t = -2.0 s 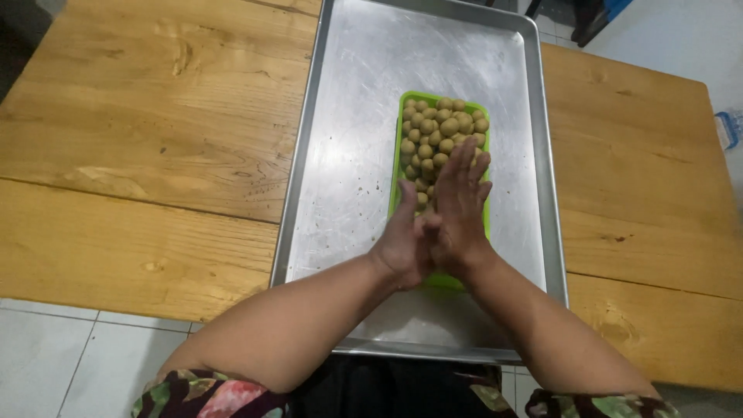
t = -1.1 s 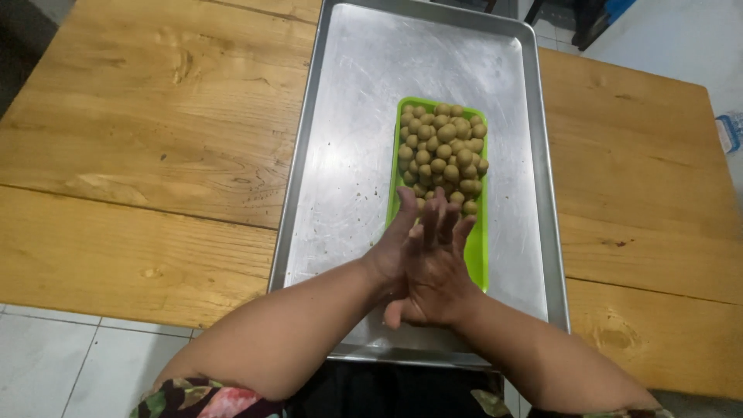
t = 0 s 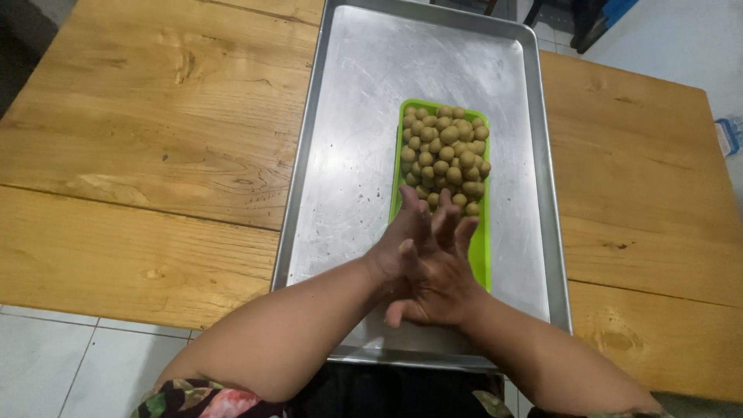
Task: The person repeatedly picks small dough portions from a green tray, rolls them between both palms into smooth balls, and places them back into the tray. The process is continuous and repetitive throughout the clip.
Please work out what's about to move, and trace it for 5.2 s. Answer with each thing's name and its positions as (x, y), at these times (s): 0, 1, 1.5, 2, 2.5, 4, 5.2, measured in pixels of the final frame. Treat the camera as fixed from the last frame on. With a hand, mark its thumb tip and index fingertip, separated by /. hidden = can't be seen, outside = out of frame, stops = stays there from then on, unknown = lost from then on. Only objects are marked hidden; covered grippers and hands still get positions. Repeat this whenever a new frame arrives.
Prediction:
green plastic tray of dough balls: (442, 197) (442, 197) (442, 197) (442, 197) (442, 197) (478, 149) (473, 142)
round tan dough ball: hidden hidden hidden hidden (436, 254) (496, 195) (496, 195)
left hand: (392, 192)/(468, 183) (392, 177)/(467, 184) (411, 185)/(486, 204) (428, 174)/(492, 182) (430, 194)/(467, 231) (353, 184)/(364, 164) (269, 177)/(278, 156)
right hand: (385, 330)/(398, 237) (419, 250)/(456, 167) (419, 249)/(469, 160) (394, 267)/(420, 182) (472, 229)/(489, 150) (451, 243)/(443, 217) (317, 187)/(312, 148)

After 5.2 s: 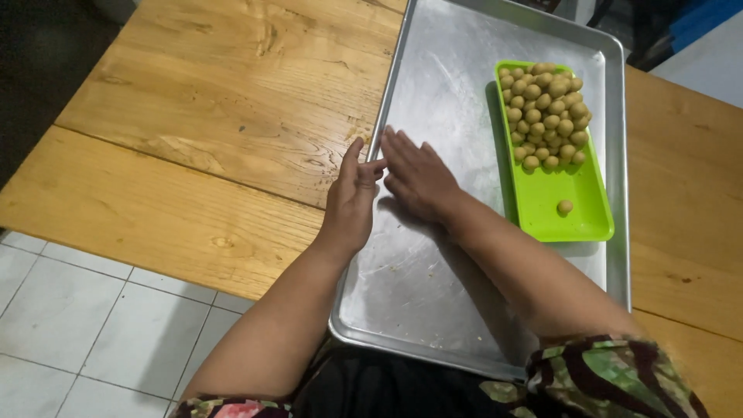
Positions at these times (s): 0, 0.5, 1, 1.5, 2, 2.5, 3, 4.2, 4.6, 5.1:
left hand: (363, 164)/(360, 143) (403, 182)/(402, 154) (419, 201)/(412, 173) (419, 194)/(409, 169) (403, 187)/(397, 161) (403, 185)/(397, 162) (406, 187)/(399, 162) (410, 190)/(403, 164) (411, 194)/(403, 167) (424, 214)/(410, 179)
right hand: (384, 178)/(381, 139) (387, 330)/(358, 302) (486, 358)/(471, 287) (406, 346)/(397, 259) (436, 237)/(425, 225) (405, 313)/(396, 303) (450, 286)/(446, 268) (439, 276)/(427, 247) (450, 346)/(421, 323) (510, 288)/(534, 252)

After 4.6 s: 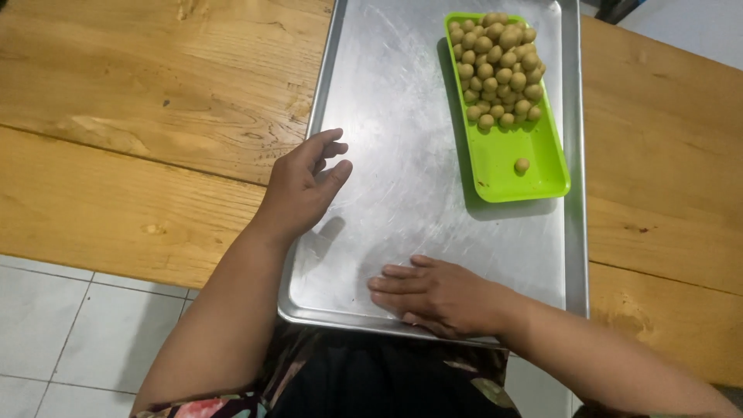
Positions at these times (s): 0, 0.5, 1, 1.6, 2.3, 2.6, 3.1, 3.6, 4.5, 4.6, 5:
green plastic tray of dough balls: (505, 106) (505, 106) (505, 106) (505, 106) (505, 106) (513, 116) (541, 168) stops
left hand: (348, 163)/(340, 134) (361, 183)/(347, 147) (348, 162)/(337, 137) (448, 115)/(438, 106) (417, 119)/(409, 112) (417, 122)/(404, 114) (461, 139)/(442, 149) (450, 94)/(461, 126) (418, 69)/(491, 94) (408, 86)/(476, 112) (402, 195)/(463, 81)
right hand: (403, 318)/(374, 298) (468, 253)/(492, 215) (474, 253)/(469, 246) (440, 275)/(426, 254) (521, 198)/(509, 182) (504, 220)/(514, 211) (538, 192)/(547, 188) (511, 145)/(527, 132) (397, 232)/(433, 129) (446, 168)/(487, 87) (419, 200)/(449, 107)

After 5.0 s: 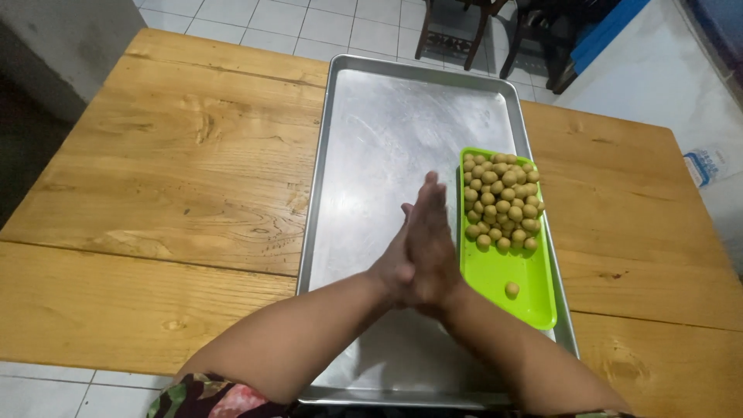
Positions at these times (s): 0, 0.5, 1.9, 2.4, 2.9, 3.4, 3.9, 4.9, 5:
left hand: (387, 279)/(425, 184) (372, 188)/(444, 181) (379, 195)/(440, 200) (391, 191)/(448, 200) (387, 185)/(441, 188) (380, 186)/(432, 193) (389, 192)/(456, 199) (378, 182)/(444, 196) (374, 189)/(436, 197)
right hand: (405, 278)/(419, 200) (412, 278)/(424, 193) (395, 254)/(447, 190) (400, 236)/(462, 178) (381, 325)/(416, 226) (409, 240)/(457, 184) (407, 271)/(459, 177) (400, 292)/(430, 202) (421, 257)/(451, 182)

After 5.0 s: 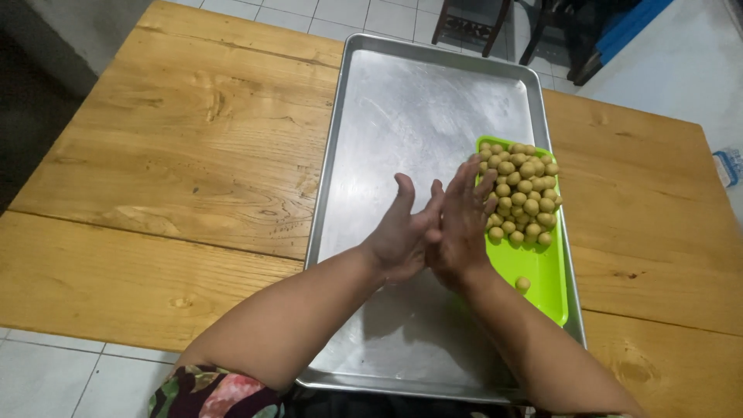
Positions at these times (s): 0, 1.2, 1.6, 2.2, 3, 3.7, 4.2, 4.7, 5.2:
small tan dough piece: hidden hidden hidden hidden hidden (418, 237) (400, 196) (385, 164) (345, 127)
left hand: (386, 172)/(449, 183) (393, 179)/(441, 182) (390, 179)/(450, 182) (388, 174)/(459, 169) (385, 171)/(452, 155) (422, 163)/(419, 157) (420, 168)/(427, 168) (346, 148)/(351, 160) (352, 169)/(343, 164)
right hand: (431, 245)/(466, 168) (426, 234)/(470, 159) (425, 245)/(471, 160) (399, 289)/(433, 189) (432, 240)/(453, 156) (416, 245)/(412, 226) (416, 231)/(414, 229) (390, 167)/(392, 156) (352, 131)/(354, 119)

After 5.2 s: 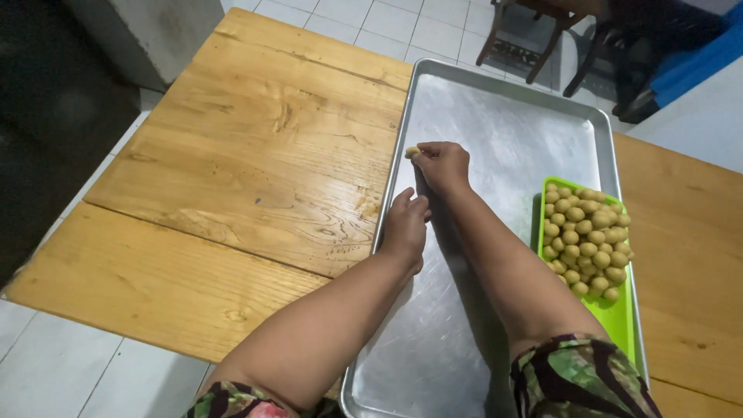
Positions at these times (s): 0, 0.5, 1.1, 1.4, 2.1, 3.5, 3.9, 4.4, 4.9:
small tan dough ball: hidden hidden hidden hidden (516, 285) hidden hidden hidden (513, 307)
left hand: (423, 198)/(408, 189) (426, 199)/(410, 191) (431, 196)/(422, 192) (450, 210)/(439, 204) (515, 233)/(524, 247) (472, 229)/(542, 237) (507, 252)/(531, 244) (503, 242)/(532, 237) (495, 239)/(528, 237)
right hand: (417, 155)/(419, 144) (428, 155)/(427, 140) (429, 165)/(435, 143) (535, 203)/(533, 200) (505, 288)/(518, 278) (471, 362)/(514, 256) (494, 308)/(551, 230) (462, 373)/(523, 256) (486, 328)/(535, 230)

